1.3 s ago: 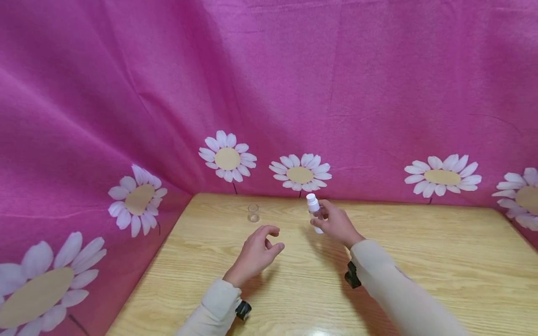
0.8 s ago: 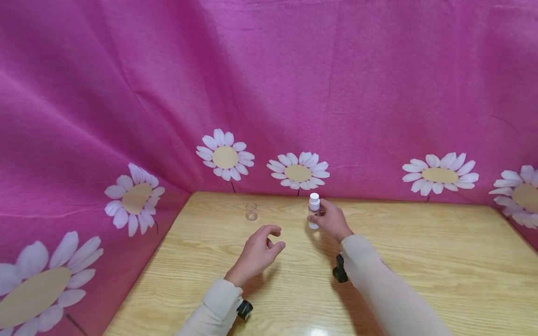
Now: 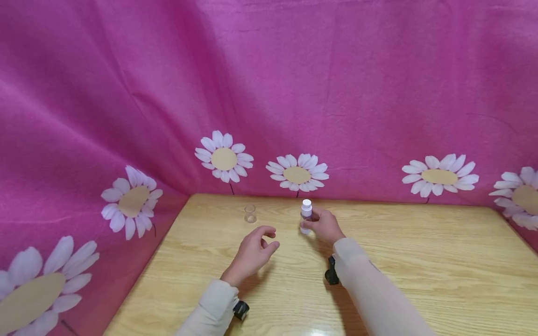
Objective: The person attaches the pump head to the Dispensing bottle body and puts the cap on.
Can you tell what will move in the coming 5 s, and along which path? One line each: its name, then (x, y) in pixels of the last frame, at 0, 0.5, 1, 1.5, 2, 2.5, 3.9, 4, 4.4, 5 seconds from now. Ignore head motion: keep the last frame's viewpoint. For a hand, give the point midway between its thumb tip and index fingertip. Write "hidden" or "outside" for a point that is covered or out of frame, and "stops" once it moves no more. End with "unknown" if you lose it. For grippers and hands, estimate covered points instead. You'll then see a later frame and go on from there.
clear plastic cap: (250, 214) (250, 214) (250, 214) (250, 214) (250, 214) (251, 214) (262, 189) (262, 186) (273, 188) (299, 189)
left hand: (280, 233) (261, 215) (242, 204) (247, 214) (257, 210) (255, 212) (266, 185) (266, 183) (275, 183) (301, 185)

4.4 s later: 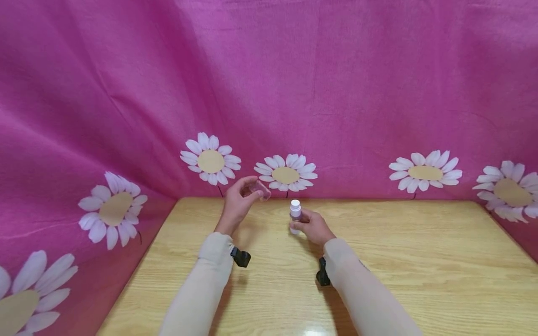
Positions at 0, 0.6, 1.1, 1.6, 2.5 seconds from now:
clear plastic cap: (261, 190) (287, 191) (292, 194) (295, 204) (296, 207)
left hand: (264, 184) (290, 186) (296, 192) (299, 202) (299, 202)

